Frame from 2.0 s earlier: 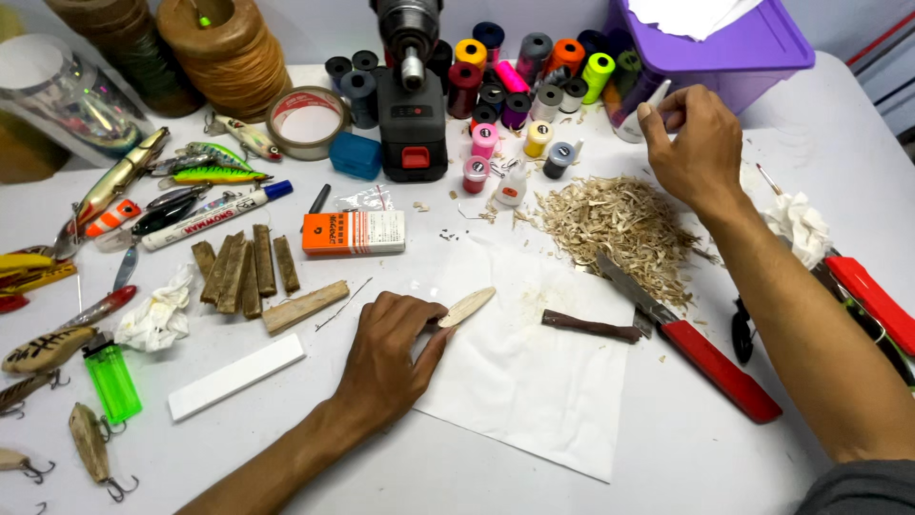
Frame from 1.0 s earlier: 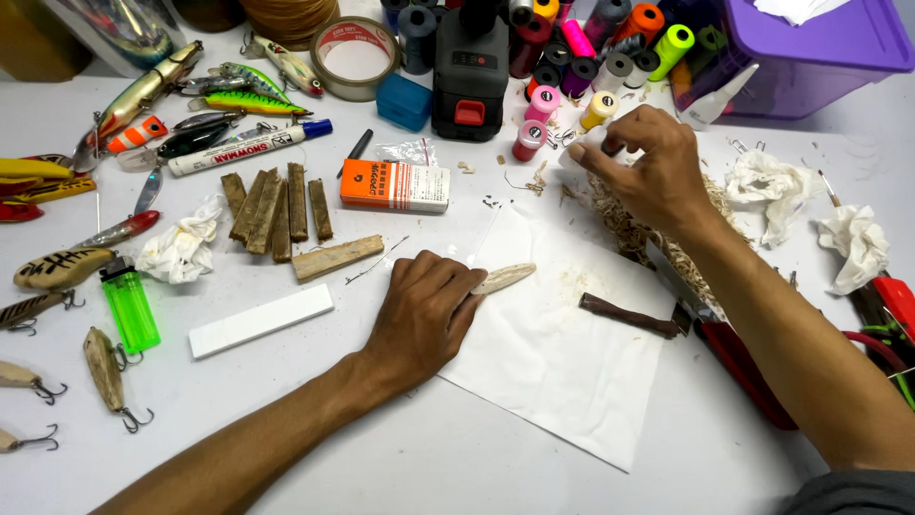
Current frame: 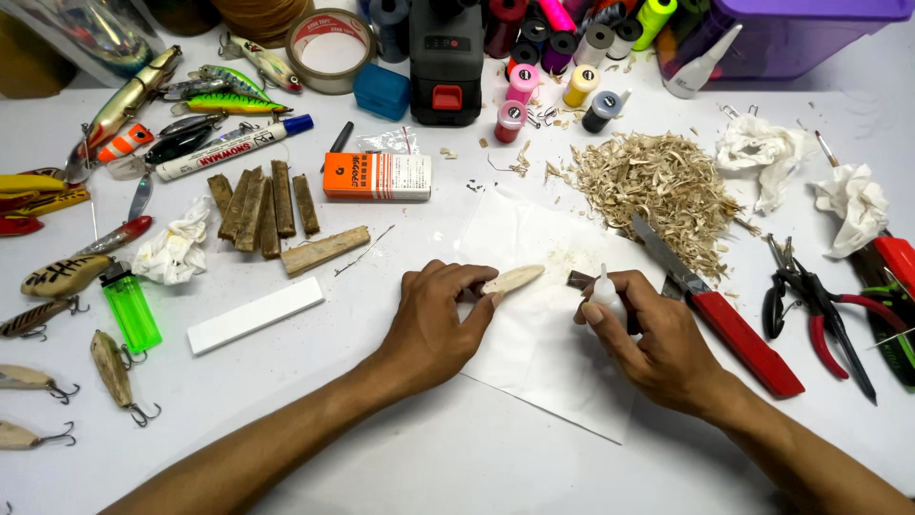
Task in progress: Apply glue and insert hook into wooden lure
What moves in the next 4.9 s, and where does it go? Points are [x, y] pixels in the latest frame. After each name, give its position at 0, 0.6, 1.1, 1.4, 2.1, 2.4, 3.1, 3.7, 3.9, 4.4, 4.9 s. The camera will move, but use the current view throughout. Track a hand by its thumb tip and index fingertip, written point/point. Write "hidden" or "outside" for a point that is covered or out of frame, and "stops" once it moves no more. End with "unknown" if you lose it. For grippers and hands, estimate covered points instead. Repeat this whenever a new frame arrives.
pale carved wooden lure body: [513, 279] [576, 271] stops
small white glue bottle with orange label: [606, 298] [640, 290] [642, 287] [643, 284] [649, 282] stops
left hand: [489, 298]/[496, 280] [553, 302]/[554, 273] [561, 309]/[555, 283] [558, 305]/[552, 282] [564, 307]/[559, 285] [558, 300]/[552, 279] [557, 303]/[552, 284] [563, 307]/[557, 289] [562, 304]/[556, 285] [564, 309]/[557, 294] [560, 304]/[555, 286]
right hand: [594, 305]/[590, 297] [591, 296]/[621, 287] [590, 290]/[622, 283] [590, 288]/[625, 287] [591, 285]/[631, 287] [593, 285]/[631, 292] [599, 282]/[634, 291] [590, 286]/[627, 293] [596, 282]/[638, 293] [588, 288]/[628, 296] [591, 286]/[632, 298]

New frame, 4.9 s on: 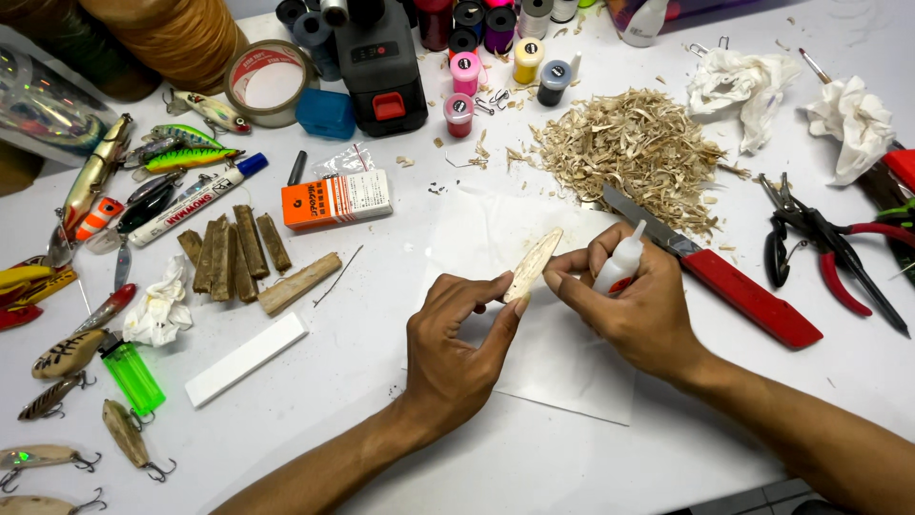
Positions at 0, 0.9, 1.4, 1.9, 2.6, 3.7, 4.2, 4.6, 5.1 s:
pale carved wooden lure body: [533, 265] [528, 260] [495, 272] [480, 284] [441, 266] [424, 295] [493, 264] [499, 265] [507, 268]
small white glue bottle with orange label: [619, 263] [652, 235] [611, 244] [577, 275] [567, 247] [546, 235] [588, 270] [576, 286] [572, 301]
left hand: [519, 304]/[512, 285] [507, 296]/[502, 279] [476, 302]/[476, 287] [458, 311]/[462, 293] [416, 298]/[418, 274] [398, 327]/[401, 298] [470, 286]/[471, 273] [476, 292]/[474, 283] [483, 299]/[485, 290]
right hand: [554, 277]/[597, 281] [587, 240]/[631, 250] [599, 255]/[581, 247] [569, 282]/[557, 282] [552, 257]/[554, 240] [537, 241]/[538, 247] [573, 283]/[599, 297] [555, 287]/[552, 278] [550, 301]/[544, 288]

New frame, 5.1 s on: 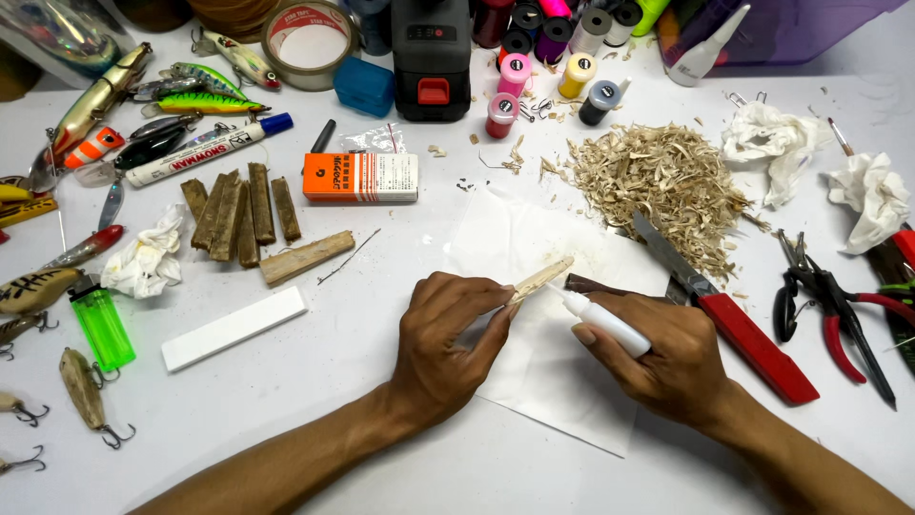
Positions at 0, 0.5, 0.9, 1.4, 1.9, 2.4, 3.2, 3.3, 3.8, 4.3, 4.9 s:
small white glue bottle with orange label: [603, 322] [597, 328] [593, 330] [603, 323] [617, 313] [625, 307] [615, 324] [622, 321] [612, 324] [596, 339] [607, 326]
right hand: [581, 319]/[575, 304] [573, 333]/[580, 304] [571, 335]/[579, 301] [580, 326]/[586, 292] [593, 316]/[607, 288] [602, 310]/[618, 283] [590, 328]/[604, 296] [595, 322]/[603, 291] [586, 325]/[594, 289] [572, 339]/[586, 307] [581, 325]/[597, 295]

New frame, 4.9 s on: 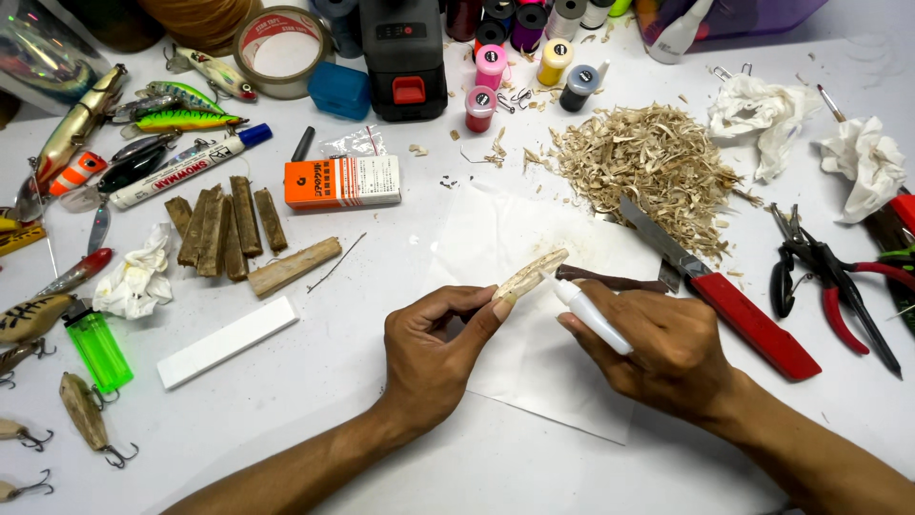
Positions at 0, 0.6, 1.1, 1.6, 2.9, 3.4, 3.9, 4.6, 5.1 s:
small white glue bottle with orange label: [592, 315] [600, 304] [595, 311] [604, 304] [617, 301] [602, 310] [590, 331] [591, 331] [600, 317]
left hand: [503, 307]/[501, 295] [500, 304]/[496, 294] [499, 302]/[495, 292] [495, 301]/[490, 289] [496, 306]/[494, 292] [496, 320]/[505, 306] [494, 329]/[506, 310] [499, 328]/[510, 313] [506, 327]/[514, 317]
right hand: [567, 316]/[581, 284] [578, 305]/[588, 275] [573, 311]/[585, 281] [580, 306]/[591, 277] [590, 302]/[606, 275] [577, 314]/[590, 283] [568, 333]/[581, 302] [566, 334]/[582, 304] [575, 319]/[592, 292]

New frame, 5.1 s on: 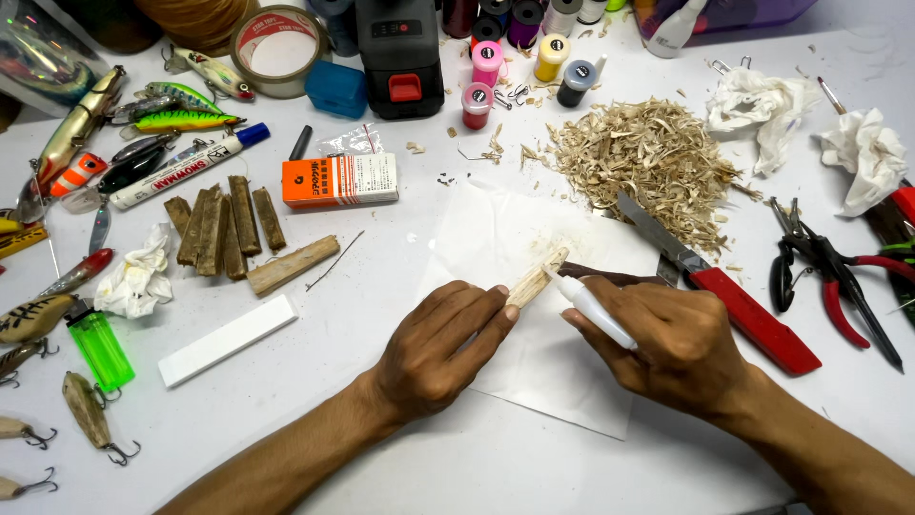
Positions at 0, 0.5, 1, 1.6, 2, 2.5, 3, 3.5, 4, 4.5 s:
pale carved wooden lure body: [536, 278] [537, 278] [539, 278] [538, 276] [538, 277] [536, 276] [537, 275] [537, 276] [539, 277] [504, 245]
small white glue bottle with orange label: [596, 312] [606, 305] [612, 303] [614, 303] [602, 312] [608, 311] [617, 303] [624, 297] [619, 303] [640, 261]
left hand: [502, 323]/[510, 313] [498, 323]/[507, 312] [498, 328]/[508, 314] [497, 327]/[509, 311] [496, 325]/[508, 310] [496, 323]/[506, 308] [494, 322]/[505, 307] [498, 323]/[503, 311] [497, 327]/[506, 313] [469, 272]/[467, 257]
right hand: [572, 314]/[588, 287] [580, 305]/[597, 280] [585, 306]/[603, 282] [587, 303]/[604, 277] [579, 314]/[597, 285] [584, 313]/[600, 285] [591, 303]/[607, 278] [599, 295]/[617, 274] [590, 304]/[609, 278] [617, 265]/[625, 245]

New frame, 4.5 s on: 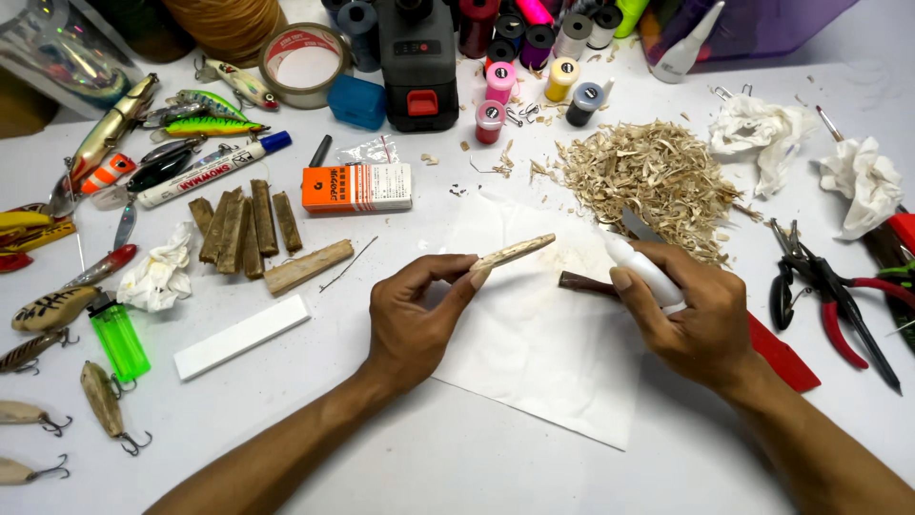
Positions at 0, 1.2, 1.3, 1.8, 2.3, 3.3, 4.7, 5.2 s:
small white glue bottle with orange label: [643, 272] [608, 279] [603, 285] [579, 287] [568, 300] [579, 282] [594, 280] [572, 297]
left hand: [479, 276]/[477, 263] [478, 280]/[479, 267] [484, 287]/[486, 273] [488, 300]/[490, 288] [490, 298]/[493, 288] [492, 298]/[495, 292] [488, 293]/[491, 287] [488, 291]/[488, 284]
right hand: [621, 275]/[629, 257] [592, 281]/[590, 263] [581, 284]/[580, 268] [565, 291]/[555, 266] [560, 304]/[553, 279] [574, 287]/[567, 262] [582, 281]/[579, 257] [569, 303]/[566, 277]

